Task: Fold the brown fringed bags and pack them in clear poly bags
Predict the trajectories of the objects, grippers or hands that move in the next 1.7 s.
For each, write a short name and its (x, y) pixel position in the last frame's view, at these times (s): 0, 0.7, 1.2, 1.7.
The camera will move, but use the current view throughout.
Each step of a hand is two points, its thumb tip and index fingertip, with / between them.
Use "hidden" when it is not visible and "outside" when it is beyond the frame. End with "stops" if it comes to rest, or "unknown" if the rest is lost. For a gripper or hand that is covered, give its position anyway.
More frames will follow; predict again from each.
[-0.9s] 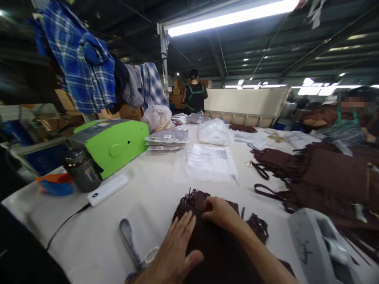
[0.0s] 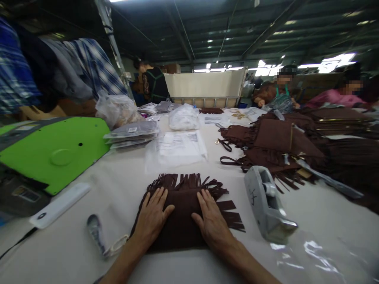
left hand: (169, 203)/(166, 191) (161, 233)/(163, 230) (208, 236)/(213, 220) (210, 194)/(207, 187)
right hand: (196, 215)/(198, 195) (243, 214)/(239, 216) (260, 256)/(248, 253) (253, 246)/(244, 244)

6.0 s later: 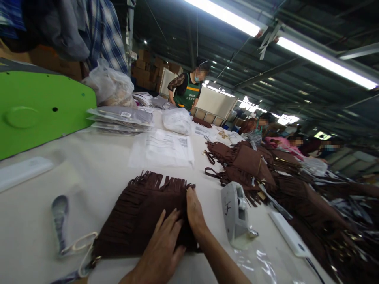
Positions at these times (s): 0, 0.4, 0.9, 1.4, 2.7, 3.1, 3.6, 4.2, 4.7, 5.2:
brown fringed bag: (151, 219) (143, 221) (153, 219) (153, 219) (151, 217) (158, 210) (155, 211) (156, 204) (155, 220) (154, 219)
left hand: (176, 241)/(185, 221) (157, 206)/(157, 207) (131, 208)/(132, 196) (119, 211)/(117, 199) (118, 197)/(122, 185) (131, 181)/(139, 178) (134, 166)/(136, 168) (156, 183)/(158, 181) (143, 224)/(142, 225) (132, 240)/(136, 231)

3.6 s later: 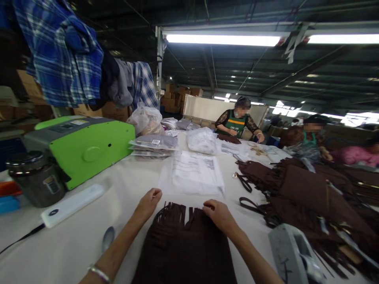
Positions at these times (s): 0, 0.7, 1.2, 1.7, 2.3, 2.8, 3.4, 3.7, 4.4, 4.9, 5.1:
brown fringed bag: (185, 251) (185, 241) (185, 267) (183, 266) (179, 271) (176, 279) (188, 272) (186, 271) (194, 272) stops
left hand: (163, 193)/(165, 195) (184, 213)/(186, 211) (172, 269)/(171, 270) outside/(164, 281) (161, 240)/(169, 241) (142, 264)/(154, 264) outside (147, 247)/(157, 230) (191, 241)/(202, 222) (201, 244)/(207, 236) (202, 244)/(207, 245)
right hand: (205, 208)/(202, 208) (188, 214)/(188, 209) (198, 269)/(201, 277) (190, 233)/(189, 225) (191, 234)/(188, 234) (181, 265)/(177, 269) (166, 236)/(159, 231) (161, 260)/(157, 264) (212, 235)/(206, 236) (225, 270)/(223, 273) (229, 245)/(224, 243)

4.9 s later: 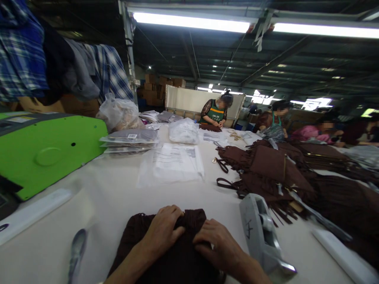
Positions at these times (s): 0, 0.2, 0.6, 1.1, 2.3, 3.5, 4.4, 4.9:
brown fringed bag: (169, 251) (168, 251) (167, 251) (166, 250) (166, 247) (165, 249) (163, 248) (157, 262)
left hand: (178, 227)/(184, 219) (179, 227)/(183, 226) (179, 245)/(187, 234) (186, 220)/(190, 221) (187, 205)/(189, 218) (190, 220)/(201, 217) (182, 271)/(195, 245) (134, 236)/(151, 221)
right hand: (198, 243)/(196, 246) (202, 222)/(197, 222) (196, 223)/(189, 221) (199, 214)/(193, 218) (201, 216)/(192, 216) (207, 212)/(200, 209) (191, 209)/(187, 204) (185, 231)/(179, 231)

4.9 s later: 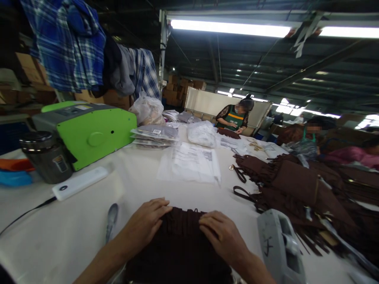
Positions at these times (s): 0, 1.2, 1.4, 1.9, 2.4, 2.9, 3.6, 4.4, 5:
brown cardboard hang tag: hidden hidden hidden hidden hidden hidden outside outside (127, 276)
plastic-wrapped wrist strap: (111, 222) (111, 222) (111, 222) (111, 222) (111, 222) (111, 222) (102, 242) (98, 246) (94, 249)
left hand: (157, 219)/(172, 210) (150, 222)/(156, 218) (144, 221)/(154, 223) (143, 213)/(156, 210) (160, 236)/(170, 217) (179, 247)/(176, 212) (91, 254)/(104, 248) outside (102, 264)/(108, 258)
right hand: (203, 228)/(197, 226) (169, 216)/(164, 217) (165, 232)/(158, 235) (164, 221)/(158, 211) (195, 218)/(192, 202) (198, 234)/(196, 211) outside outside outside

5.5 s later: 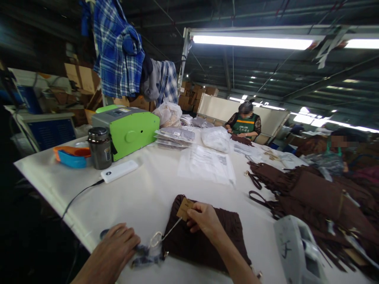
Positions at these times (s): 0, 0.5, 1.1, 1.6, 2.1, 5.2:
brown cardboard hang tag: (185, 209) (179, 231) (184, 210) (185, 209) (185, 209) hidden
plastic-wrapped wrist strap: (121, 243) (122, 247) (119, 247) (136, 264) (192, 276) hidden
left hand: (131, 248)/(138, 250) (162, 232)/(168, 218) (142, 259)/(149, 231) (128, 269)/(136, 265) outside/(192, 279) unknown
right hand: (188, 211)/(188, 214) (181, 222)/(178, 220) (189, 207)/(188, 203) outside/(139, 252) outside/(188, 271) (214, 178)/(211, 178)

